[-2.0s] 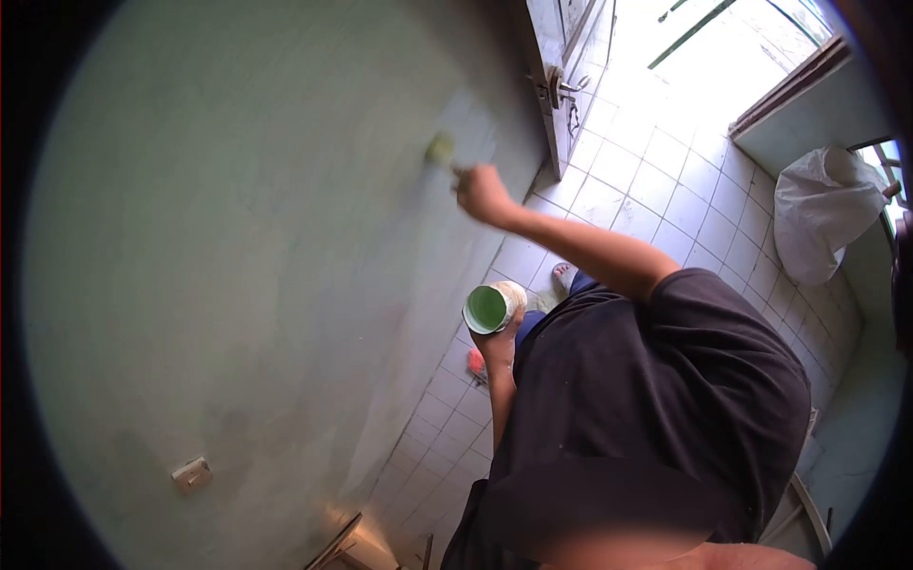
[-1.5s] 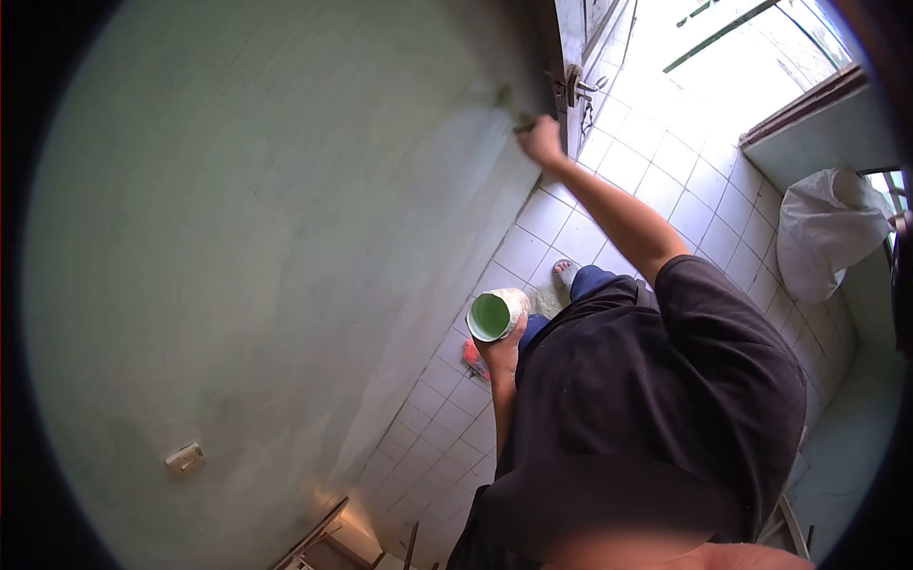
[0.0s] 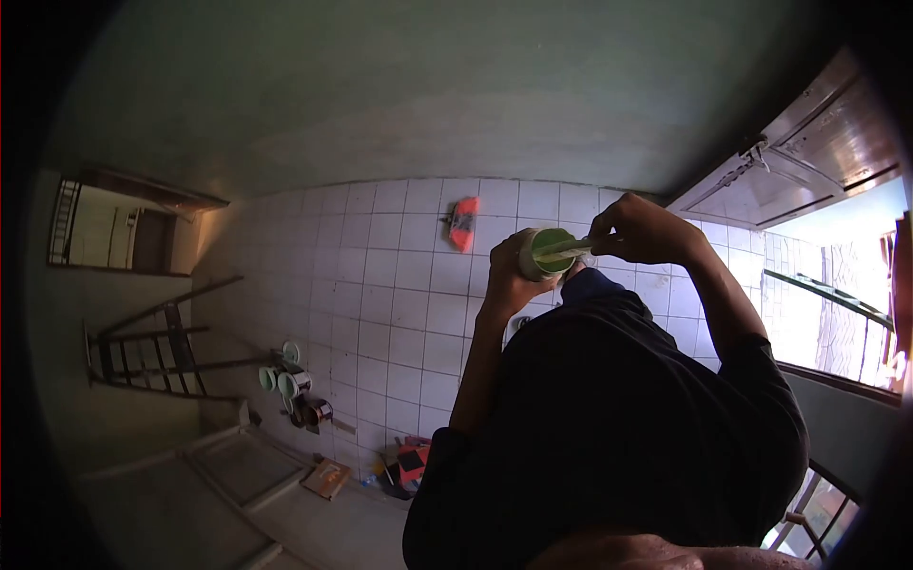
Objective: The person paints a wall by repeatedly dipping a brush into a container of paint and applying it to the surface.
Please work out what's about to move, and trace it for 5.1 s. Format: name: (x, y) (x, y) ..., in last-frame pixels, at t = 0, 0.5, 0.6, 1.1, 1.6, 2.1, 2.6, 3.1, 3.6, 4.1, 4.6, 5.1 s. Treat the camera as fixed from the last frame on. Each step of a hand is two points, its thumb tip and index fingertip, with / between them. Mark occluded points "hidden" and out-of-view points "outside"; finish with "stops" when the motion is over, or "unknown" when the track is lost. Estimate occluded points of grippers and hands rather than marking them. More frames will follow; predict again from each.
paintbrush coated in green paint: (565, 249) (528, 259) (526, 245) (563, 201) (557, 209) (442, 293) (348, 347) (319, 305) (315, 185) (308, 166) (230, 219) (208, 239)
small white paint container: (549, 254) (531, 264) (528, 255) (548, 218) (543, 223) (457, 286) (378, 332) (340, 299) (338, 201) (327, 176) (254, 225) (228, 240)
left hand: (562, 275)/(548, 236) (551, 283)/(524, 238) (549, 274)/(518, 229) (571, 240)/(539, 188) (567, 246)/(534, 194) (479, 308)/(448, 260) (400, 352)/(375, 312) (360, 317)/(337, 282) (350, 216)/(338, 190) (333, 192)/(330, 166) (256, 241)/(256, 215) (233, 251)/(226, 230)
right hand: (598, 246)/(595, 242) (549, 257)/(542, 252) (556, 244)/(548, 239) (579, 213)/(571, 203) (575, 216)/(567, 209) (466, 294)/(456, 291) (366, 341)/(358, 339) (346, 307)/(325, 301) (335, 191)/(322, 178) (322, 169)/(316, 161) (237, 223)/(231, 218) (214, 237)/(209, 227)

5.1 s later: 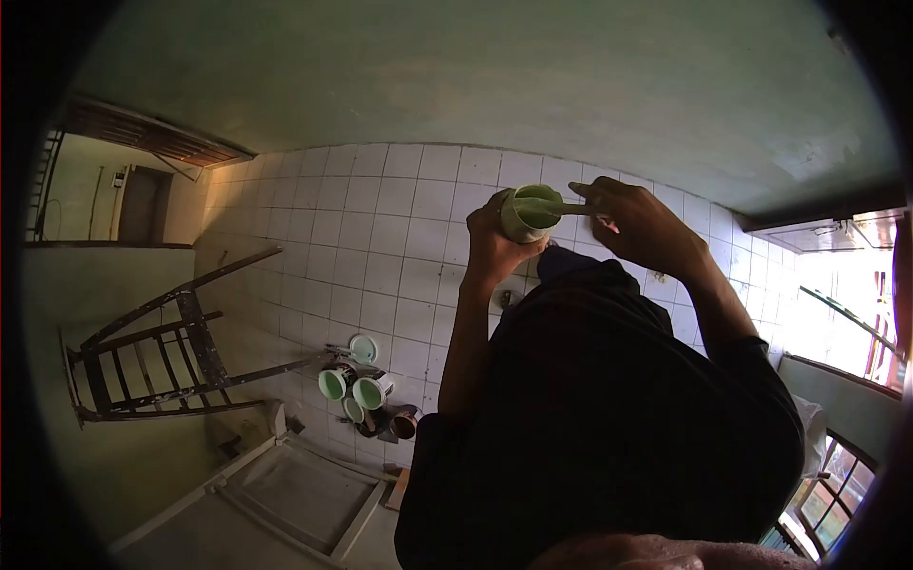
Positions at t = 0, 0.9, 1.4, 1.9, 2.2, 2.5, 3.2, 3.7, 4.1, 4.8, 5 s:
paintbrush coated in green paint: (546, 209) (527, 77) (490, 72) (422, 79) (438, 85) (425, 96) (447, 92) (474, 92) (377, 89) (431, 82) (348, 87)
small white paint container: (532, 214) (498, 99) (463, 83) (398, 91) (382, 113) (371, 121) (352, 137) (334, 146) (328, 148) stops
left hand: (549, 238)/(528, 193) (514, 118)/(499, 85) (473, 100)/(464, 69) (397, 111)/(400, 81) (385, 128)/(391, 104) (379, 131)/(372, 108) (363, 143)/(355, 126) (348, 152)/(336, 134) (341, 154)/(328, 137) stops
right hand: (594, 215)/(577, 187) (555, 82)/(558, 85) (501, 76)/(508, 86) (424, 84)/(422, 105) (432, 94)/(440, 108) (425, 106)/(428, 111) (436, 101)/(437, 106) (467, 101)/(469, 106) (375, 101)/(376, 105) (414, 96)/(415, 99) (354, 100)/(356, 102)

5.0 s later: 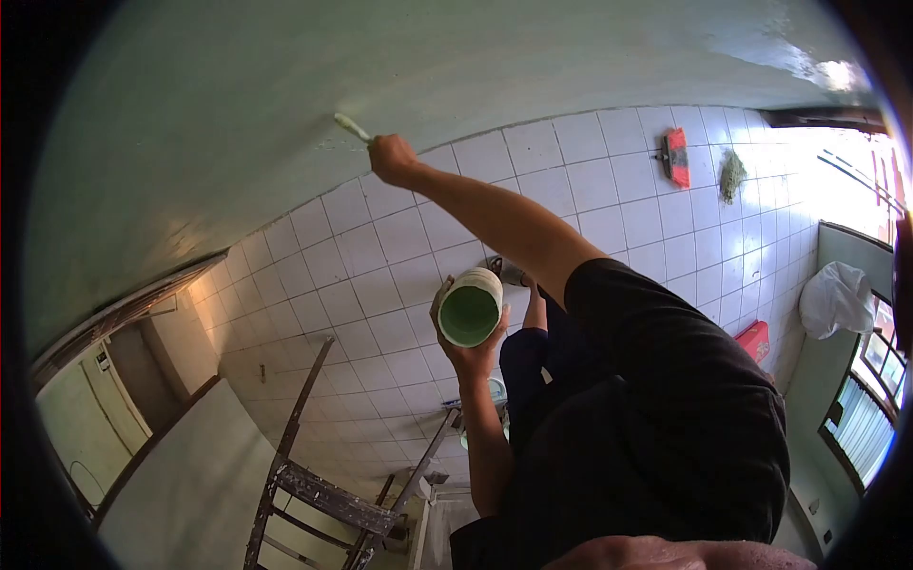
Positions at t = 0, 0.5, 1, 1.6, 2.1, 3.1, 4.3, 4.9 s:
paintbrush coated in green paint: (355, 130) (585, 60) (484, 67) (363, 121) (513, 73) (516, 81) (700, 82) (670, 63)
small white paint container: (469, 309) (464, 311) (481, 301) (485, 318) (478, 333) (576, 288) (653, 269) hidden
left hand: (509, 310)/(447, 285) (504, 310)/(442, 287) (521, 304)/(460, 274) (525, 318)/(462, 293) (516, 332)/(453, 313) (611, 288)/(554, 263) (680, 271)/(639, 242) unknown
right hand: (380, 147)/(383, 149) (553, 83)/(552, 91) (494, 86)/(500, 96) (385, 145)/(388, 149) (489, 101)/(488, 107) (527, 101)/(530, 106) (679, 85)/(677, 93) (671, 79)/(671, 79)

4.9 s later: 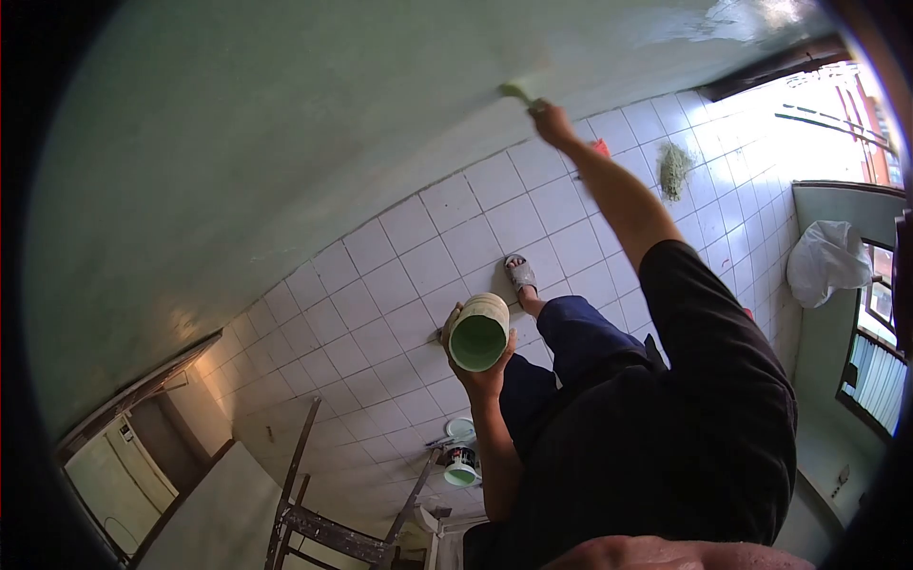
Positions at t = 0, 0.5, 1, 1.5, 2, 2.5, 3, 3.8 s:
paintbrush coated in green paint: (521, 95) (454, 137) (583, 95) (524, 101) (464, 136) (580, 92) (513, 95) (502, 234)
small white paint container: hidden hidden (494, 328) (506, 325) (513, 325) (510, 332) (507, 333) (528, 372)
right hand: (524, 113)/(528, 111) (467, 150)/(466, 145) (565, 111)/(567, 109) (531, 120)/(530, 116) (483, 145)/(480, 141) (558, 105)/(563, 105) (523, 114)/(523, 110) (512, 255)/(515, 246)

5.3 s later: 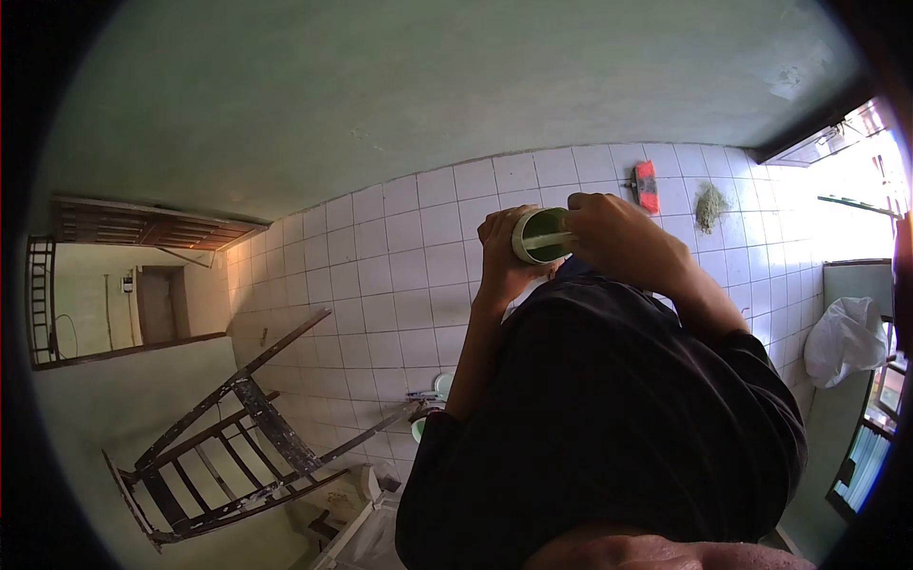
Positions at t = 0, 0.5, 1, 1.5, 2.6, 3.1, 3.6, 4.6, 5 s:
paintbrush coated in green paint: (548, 239) (540, 246) (546, 246) (543, 252) (547, 269) (542, 262) (536, 258) (552, 238) (559, 241)
small white paint container: (542, 237) (539, 239) (537, 245) (540, 253) (545, 255) (538, 251) (533, 247) (546, 244) (545, 243)
left hand: (559, 259)/(538, 211) (558, 263)/(538, 215) (555, 268)/(533, 220) (562, 276)/(538, 225) (566, 277)/(544, 231) (561, 276)/(539, 228) (562, 272)/(526, 222) (572, 269)/(542, 212) (573, 269)/(543, 212)
right hand: (575, 244)/(582, 239) (566, 246)/(557, 240) (557, 253)/(549, 250) (563, 263)/(556, 257) (662, 488)/(694, 417) (620, 508)/(679, 430) (571, 274)/(580, 227) (576, 252)/(568, 241) (576, 254)/(568, 243)

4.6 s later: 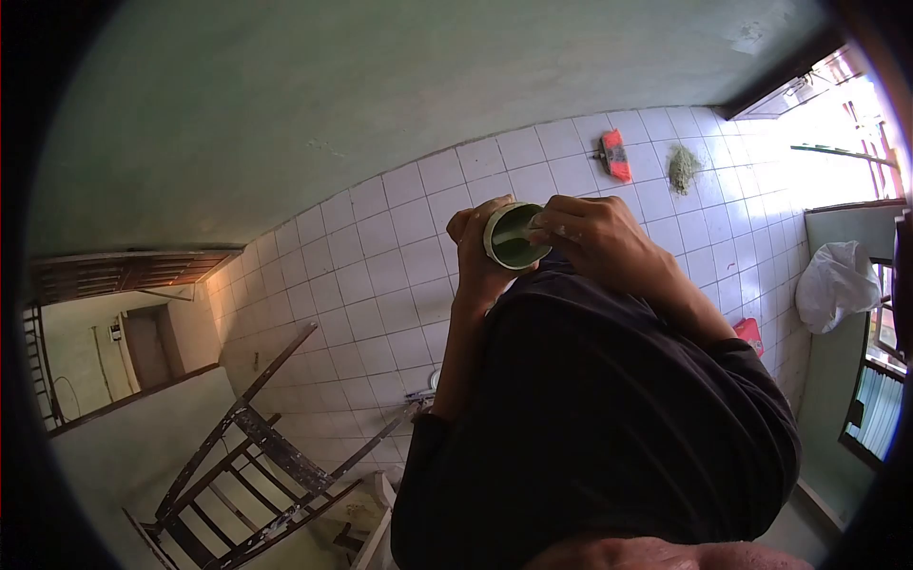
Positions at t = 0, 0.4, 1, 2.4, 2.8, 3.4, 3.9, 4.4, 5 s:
paintbrush coated in green paint: (521, 232) (528, 234) (528, 234) (533, 224) (533, 222) (555, 187) (572, 183) (601, 155) (640, 66)
small white paint container: (516, 237) (515, 235) (517, 231) (522, 218) (520, 219) (523, 220) (532, 218) (553, 172) (610, 89)
left hand: (548, 258)/(507, 204) (549, 258)/(509, 203) (552, 254)/(509, 201) (548, 255)/(517, 201) (544, 252)/(513, 198) (548, 252)/(515, 197) (556, 249)/(524, 196) (569, 195)/(548, 154) (626, 104)/(607, 77)
right hand: (548, 243)/(538, 233) (549, 245)/(538, 235) (548, 244)/(535, 231) (580, 273)/(572, 252) (572, 249)/(572, 237) (624, 144)/(620, 139) (636, 163)/(624, 159) (645, 174)/(636, 162) (652, 80)/(645, 72)

